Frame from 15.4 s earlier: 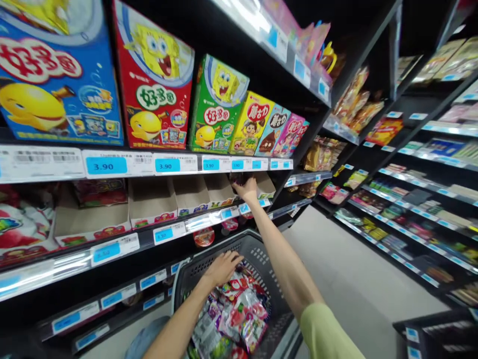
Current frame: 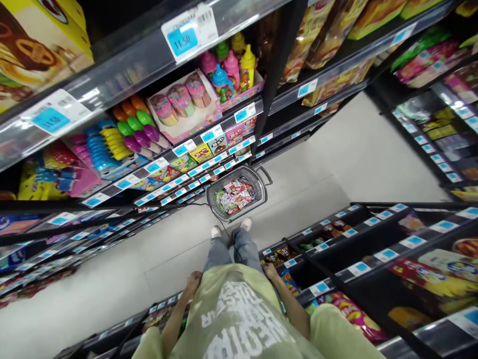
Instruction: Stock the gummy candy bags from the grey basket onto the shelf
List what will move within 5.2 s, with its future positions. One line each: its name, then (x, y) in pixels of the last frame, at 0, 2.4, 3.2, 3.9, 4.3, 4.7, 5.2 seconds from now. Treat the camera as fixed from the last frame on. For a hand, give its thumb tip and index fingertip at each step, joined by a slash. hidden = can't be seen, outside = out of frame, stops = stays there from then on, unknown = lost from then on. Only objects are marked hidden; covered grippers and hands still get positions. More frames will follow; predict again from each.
red strawberry gummy bags: hidden (234, 190) (234, 190) (232, 189) (228, 189) (229, 184) (220, 185)

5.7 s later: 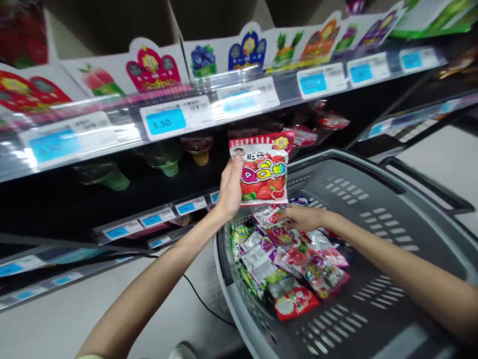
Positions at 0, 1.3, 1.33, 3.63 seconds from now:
red strawberry gummy bags: (261, 172) (286, 202) (287, 203) hidden
left hand: (238, 154)/(250, 152) (292, 212)/(287, 176) (291, 213)/(286, 176) (292, 235)/(287, 207)

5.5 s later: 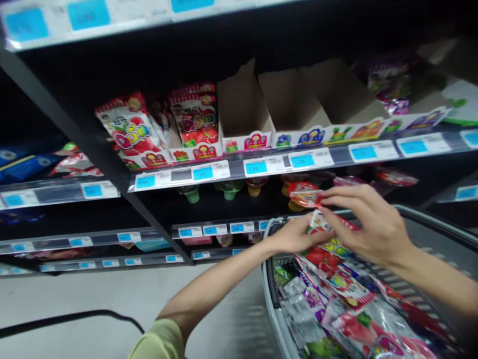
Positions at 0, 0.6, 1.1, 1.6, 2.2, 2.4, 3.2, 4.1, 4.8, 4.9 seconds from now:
red strawberry gummy bag: (329, 239) (347, 226) (350, 228) (352, 229) (366, 225) (361, 224) (346, 219) stops
right hand: (322, 218)/(318, 209) (348, 232)/(342, 226) (372, 228)/(355, 233) (372, 228)/(361, 237) (389, 221)/(365, 219) (392, 219)/(361, 215) (353, 239)/(348, 226) (359, 236)/(348, 225) (357, 238)/(346, 230) (357, 238)/(345, 231)

